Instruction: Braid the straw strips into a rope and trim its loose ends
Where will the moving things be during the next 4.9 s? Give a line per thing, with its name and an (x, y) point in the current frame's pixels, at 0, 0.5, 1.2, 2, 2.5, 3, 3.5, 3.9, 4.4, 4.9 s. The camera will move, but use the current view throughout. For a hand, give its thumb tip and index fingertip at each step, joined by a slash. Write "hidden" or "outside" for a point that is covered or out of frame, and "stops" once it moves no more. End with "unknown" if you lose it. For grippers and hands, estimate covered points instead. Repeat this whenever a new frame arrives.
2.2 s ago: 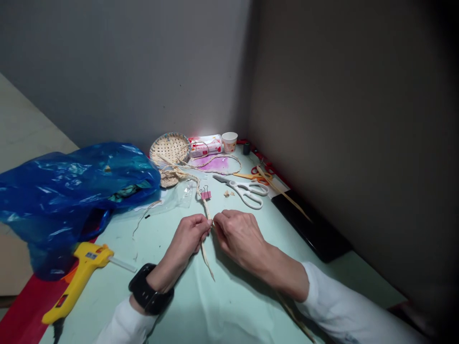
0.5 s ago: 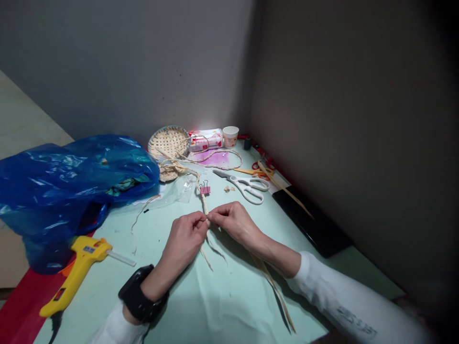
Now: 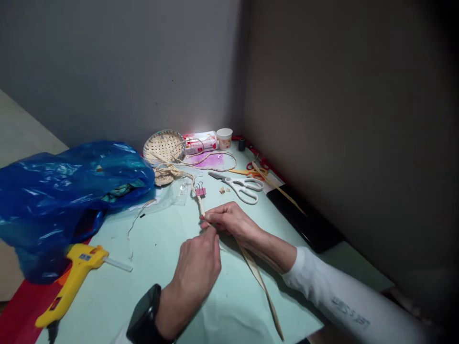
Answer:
left hand: (219, 237)/(218, 247) (212, 217)/(210, 223) (210, 221)/(206, 228) (205, 225)/(203, 227) (204, 225)/(202, 223) (201, 227)/(198, 223) (197, 228)/(198, 225) (197, 226)/(196, 234) (208, 241)/(216, 243) (212, 221)/(211, 221)
right hand: (206, 218)/(208, 228) (209, 217)/(206, 225) (213, 221)/(207, 215) (215, 249)/(208, 245) (205, 226)/(204, 226) (209, 225)/(206, 239) (202, 223)/(202, 235) (205, 226)/(203, 234) (206, 223)/(203, 231) (208, 219)/(209, 229)

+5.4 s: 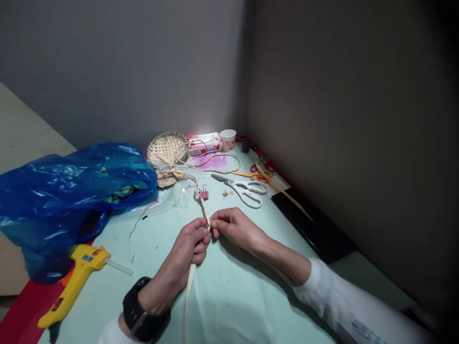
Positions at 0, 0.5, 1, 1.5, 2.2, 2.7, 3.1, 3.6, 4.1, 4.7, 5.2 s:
loose straw strip: (284, 193) (284, 193) (284, 193) (284, 193) (284, 193) (284, 193) (277, 183) (273, 198) (253, 258) (255, 266) (250, 268)
left hand: (215, 229)/(212, 230) (214, 225)/(207, 233) (211, 227)/(208, 231) (209, 225)/(206, 231) (213, 227)/(210, 240) (211, 226)/(209, 246) (211, 225)/(208, 244) (210, 225)/(207, 239) (207, 230)/(208, 240) (208, 227)/(208, 238) (208, 230)/(205, 242)
right hand: (213, 223)/(212, 234) (221, 230)/(219, 236) (213, 241)/(211, 250) (215, 229)/(215, 226) (222, 231)/(223, 243) (240, 218)/(235, 219) (258, 173)/(262, 172) (243, 167)/(245, 177) (215, 236)/(202, 229) (210, 225)/(205, 231) (213, 230)/(211, 230)

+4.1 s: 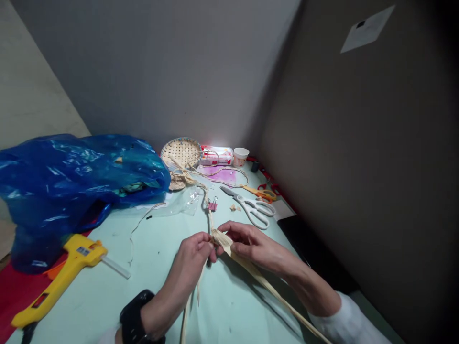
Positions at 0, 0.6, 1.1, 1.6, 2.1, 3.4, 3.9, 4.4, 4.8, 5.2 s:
loose straw strip: (262, 281) (262, 290) (253, 291) (236, 298) (240, 294) (271, 298) (277, 310) (251, 309) (240, 262) (269, 187)
right hand: (229, 250)/(215, 241) (225, 237)/(217, 243) (223, 244)/(220, 243) (219, 247)/(224, 252) (221, 243)/(223, 249) (241, 245)/(243, 250) unknown

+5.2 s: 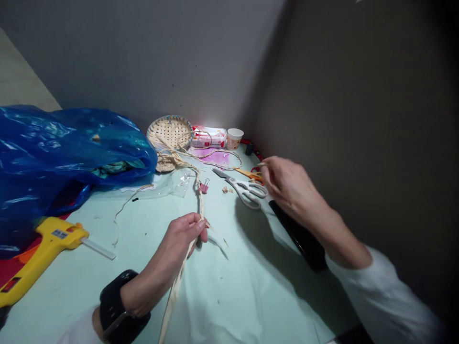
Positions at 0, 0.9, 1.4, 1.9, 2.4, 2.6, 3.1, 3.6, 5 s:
loose straw strip: (263, 167) (284, 198) stops
left hand: (207, 221)/(205, 236) (208, 220)/(205, 232) (210, 219)/(206, 232) (207, 219)/(204, 228) (206, 222)/(208, 228) (207, 222)/(209, 224) (202, 225)/(206, 232) (198, 231)/(206, 234) (216, 231)/(212, 221)
right hand: (264, 170)/(262, 178) (210, 225)/(212, 233) (214, 227)/(213, 229) (205, 221)/(203, 234) (212, 225)/(210, 233) (212, 224)/(208, 232) (209, 221)/(205, 229) (207, 223)/(205, 231) (213, 220)/(216, 226)

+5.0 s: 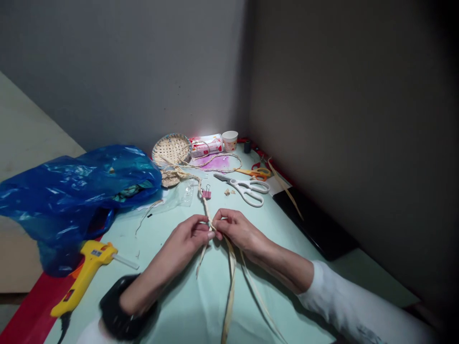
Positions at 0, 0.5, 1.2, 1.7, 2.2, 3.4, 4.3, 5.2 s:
left hand: (216, 234)/(214, 226) (219, 221)/(212, 228) (217, 223)/(213, 229) (218, 224)/(212, 233) (217, 222)/(211, 233) (216, 221)/(210, 231) (213, 220)/(210, 229) (214, 225)/(212, 233)
right hand: (213, 224)/(217, 229) (216, 223)/(219, 233) (216, 225)/(220, 236) (218, 223)/(224, 233) (223, 216)/(219, 218) (219, 225)/(222, 235) (215, 234)/(218, 241) (225, 248)/(212, 251)

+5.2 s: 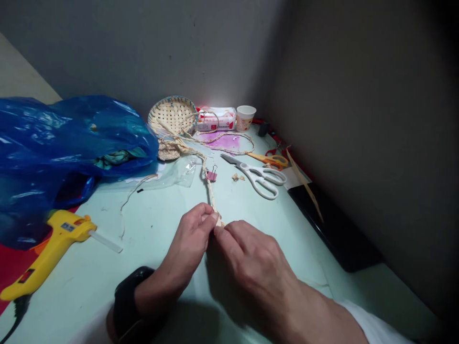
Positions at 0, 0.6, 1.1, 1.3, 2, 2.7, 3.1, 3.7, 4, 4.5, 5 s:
left hand: (222, 213)/(218, 223) (219, 213)/(212, 219) (217, 212)/(213, 217) (219, 212)/(214, 217) (212, 214)/(207, 209) (209, 227)/(211, 243) (218, 246)/(224, 255) (216, 213)/(215, 211) (227, 215)/(226, 220) (225, 212)/(219, 214) (222, 211)/(220, 220)
right hand: (232, 244)/(216, 244) (216, 220)/(216, 211) (205, 214)/(219, 232) (208, 213)/(219, 233) (211, 217)/(209, 230) (217, 215)/(210, 228) (215, 216)/(211, 231) (220, 209)/(220, 229) (220, 211)/(215, 224) (228, 217)/(216, 226) (240, 229)/(232, 237)

